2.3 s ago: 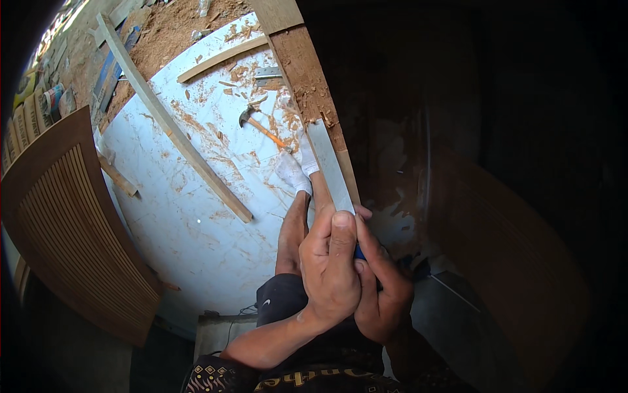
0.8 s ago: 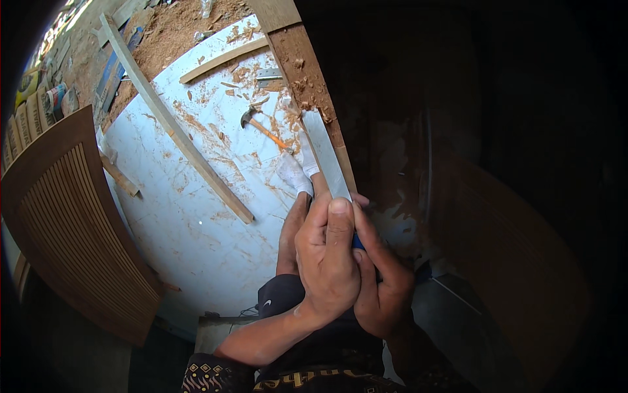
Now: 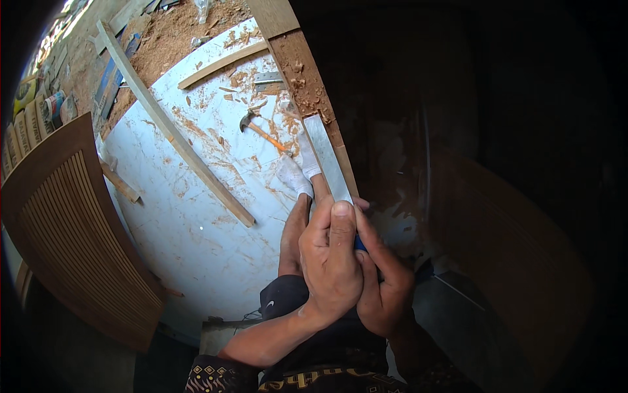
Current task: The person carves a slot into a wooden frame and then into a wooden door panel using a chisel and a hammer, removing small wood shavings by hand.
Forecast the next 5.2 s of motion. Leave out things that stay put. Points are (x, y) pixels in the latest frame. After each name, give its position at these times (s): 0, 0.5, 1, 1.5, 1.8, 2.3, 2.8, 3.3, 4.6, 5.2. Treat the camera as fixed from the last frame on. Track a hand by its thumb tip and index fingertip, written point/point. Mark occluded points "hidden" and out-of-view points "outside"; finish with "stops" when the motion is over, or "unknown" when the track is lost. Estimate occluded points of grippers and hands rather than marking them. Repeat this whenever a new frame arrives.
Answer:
chisel with blue handle: (339, 191) (342, 186) (337, 175) (329, 154) (331, 151) (332, 150) (334, 167) (334, 153) (379, 189) (359, 205)
left hand: (338, 202)/(363, 208) (336, 195)/(359, 203) (334, 190)/(358, 196) (333, 179)/(359, 186) (331, 167)/(359, 176) (334, 167)/(361, 177) (333, 176)/(361, 185) (335, 165)/(363, 175) (262, 95)/(253, 86) (245, 71)/(251, 94)
right hand: (361, 252)/(353, 211) (361, 246)/(354, 203) (360, 242)/(352, 197) (355, 233)/(351, 186) (358, 228)/(352, 179) (362, 227)/(353, 178) (359, 232)/(354, 184) (360, 227)/(354, 177) (390, 244)/(387, 209) (374, 254)/(373, 216)

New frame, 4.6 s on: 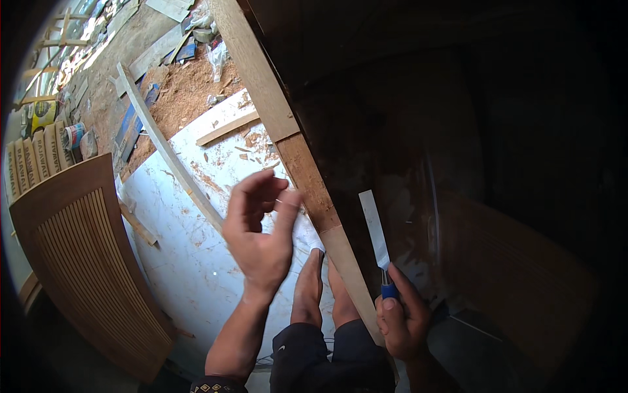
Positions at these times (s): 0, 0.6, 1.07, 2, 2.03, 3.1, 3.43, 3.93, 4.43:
chisel with blue handle: (381, 253) (362, 270) (353, 262) (357, 258) (356, 254) (353, 246) (352, 253) (357, 261) (355, 251)
left hand: (276, 183)/(269, 172) (260, 162)/(267, 178) (356, 274)/(370, 259) (353, 269)/(381, 273) (353, 269)/(381, 273) (352, 265)/(379, 270) (346, 260)/(372, 267) (356, 276)/(382, 282) (354, 265)/(383, 270)
right hand: (390, 301)/(388, 270) (375, 310)/(374, 278) (370, 309)/(367, 276) (374, 305)/(369, 270) (374, 305)/(370, 271) (374, 303)/(369, 267) (370, 300)/(365, 263) (376, 313)/(371, 277) (375, 304)/(368, 268)

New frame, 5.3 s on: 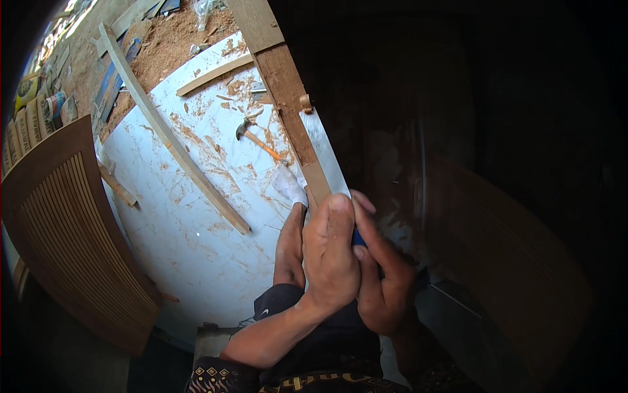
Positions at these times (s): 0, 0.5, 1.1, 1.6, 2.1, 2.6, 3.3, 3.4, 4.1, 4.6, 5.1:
chisel with blue handle: (337, 184) (333, 179) (331, 173) (330, 164) (327, 144) (318, 130) (397, 156) (384, 167) (354, 218) (341, 216) (331, 203)
left hand: (335, 197)/(370, 212) (331, 197)/(366, 209) (325, 176)/(360, 193) (326, 178)/(364, 198) (323, 151)/(365, 174) (317, 150)/(357, 173) (294, 107)/(248, 78) (245, 63)/(234, 46) (254, 154)/(278, 166) (339, 237)/(367, 235) (331, 221)/(360, 225)
right hand: (362, 250)/(356, 206) (361, 250)/(354, 204) (353, 235)/(347, 184) (355, 235)/(348, 185) (356, 221)/(346, 170) (350, 215)/(342, 163) (400, 214)/(400, 177) (386, 224)/(389, 183) (364, 265)/(366, 225) (357, 266)/(352, 229) (350, 259)/(345, 221)

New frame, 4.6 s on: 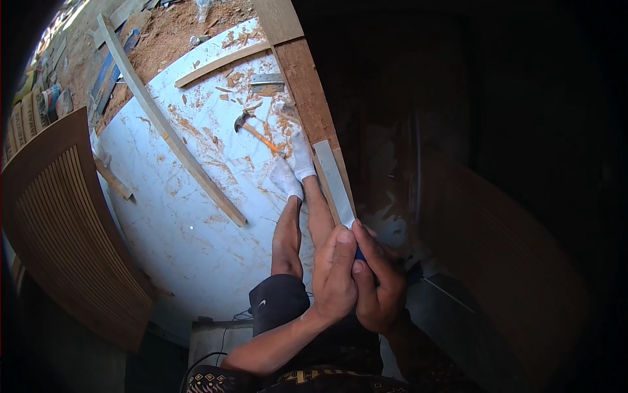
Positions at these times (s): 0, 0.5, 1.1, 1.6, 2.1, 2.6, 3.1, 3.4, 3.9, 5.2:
chisel with blue handle: (345, 212) (337, 199) (343, 204) (340, 202) (338, 205) (336, 193) (334, 193) (338, 198) (337, 199) (341, 206)
left hand: (345, 233)/(370, 231) (337, 218)/(364, 221) (342, 222)/(366, 234) (336, 220)/(362, 226) (338, 213)/(362, 229) (334, 203)/(356, 217) (331, 215)/(361, 226) (332, 210)/(363, 218) (331, 212)/(360, 220) (336, 221)/(364, 225)
right hand: (361, 261)/(357, 225) (355, 254)/(350, 218) (359, 257)/(355, 219) (358, 255)/(352, 218) (358, 256)/(352, 220) (353, 252)/(349, 212) (352, 253)/(347, 214) (354, 249)/(348, 208) (353, 249)/(350, 207) (358, 255)/(355, 219)

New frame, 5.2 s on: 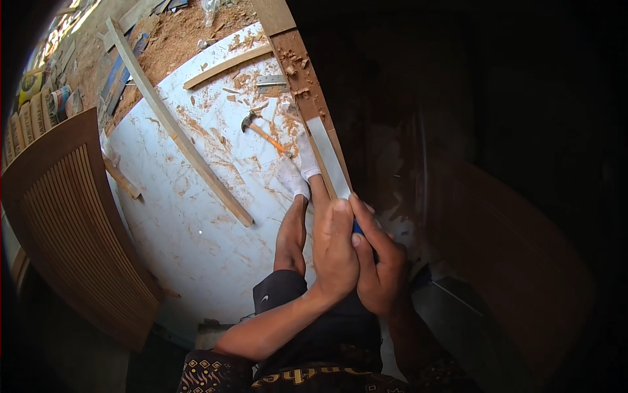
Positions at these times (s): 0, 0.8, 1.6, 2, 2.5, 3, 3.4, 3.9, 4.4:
chisel with blue handle: (341, 187) (332, 165) (323, 148) (349, 193) (341, 184) (334, 161) (336, 163) (333, 154) (393, 149)
left hand: (336, 201)/(364, 208) (327, 182)/(356, 196) (322, 155)/(354, 176) (350, 209)/(371, 219) (338, 199)/(371, 210) (331, 183)/(365, 200) (331, 177)/(364, 192) (325, 162)/(357, 178) (309, 111)/(290, 106)
right hand: (358, 236)/(354, 199) (351, 227)/(346, 185) (342, 195)/(340, 153) (366, 244)/(364, 204) (360, 238)/(355, 200) (353, 223)/(348, 182) (354, 218)/(348, 177) (345, 203)/(347, 159) (391, 201)/(393, 167)

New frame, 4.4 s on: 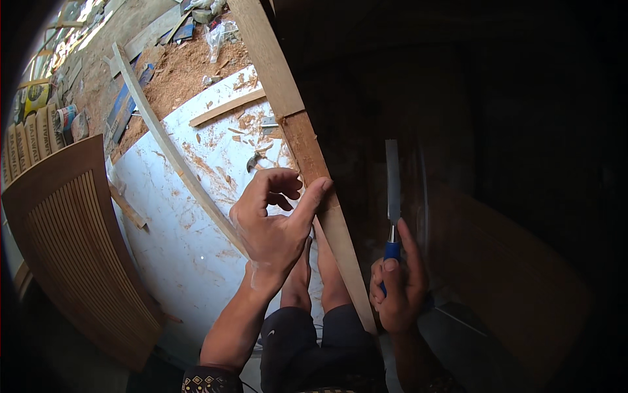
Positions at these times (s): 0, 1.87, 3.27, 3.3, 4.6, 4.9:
chisel with blue handle: (394, 209) (334, 131) (324, 116) (322, 117) (433, 135) (488, 227)
left hand: (313, 179)/(294, 174) (270, 212)/(265, 199) (306, 30)/(291, 39) (309, 37)/(292, 42) (313, 173)/(272, 136) (361, 223)/(302, 182)
right hand: (390, 260)/(392, 225) outside outside/(232, 8) outside/(232, 8) (546, 48)/(502, 38) (572, 225)/(557, 208)

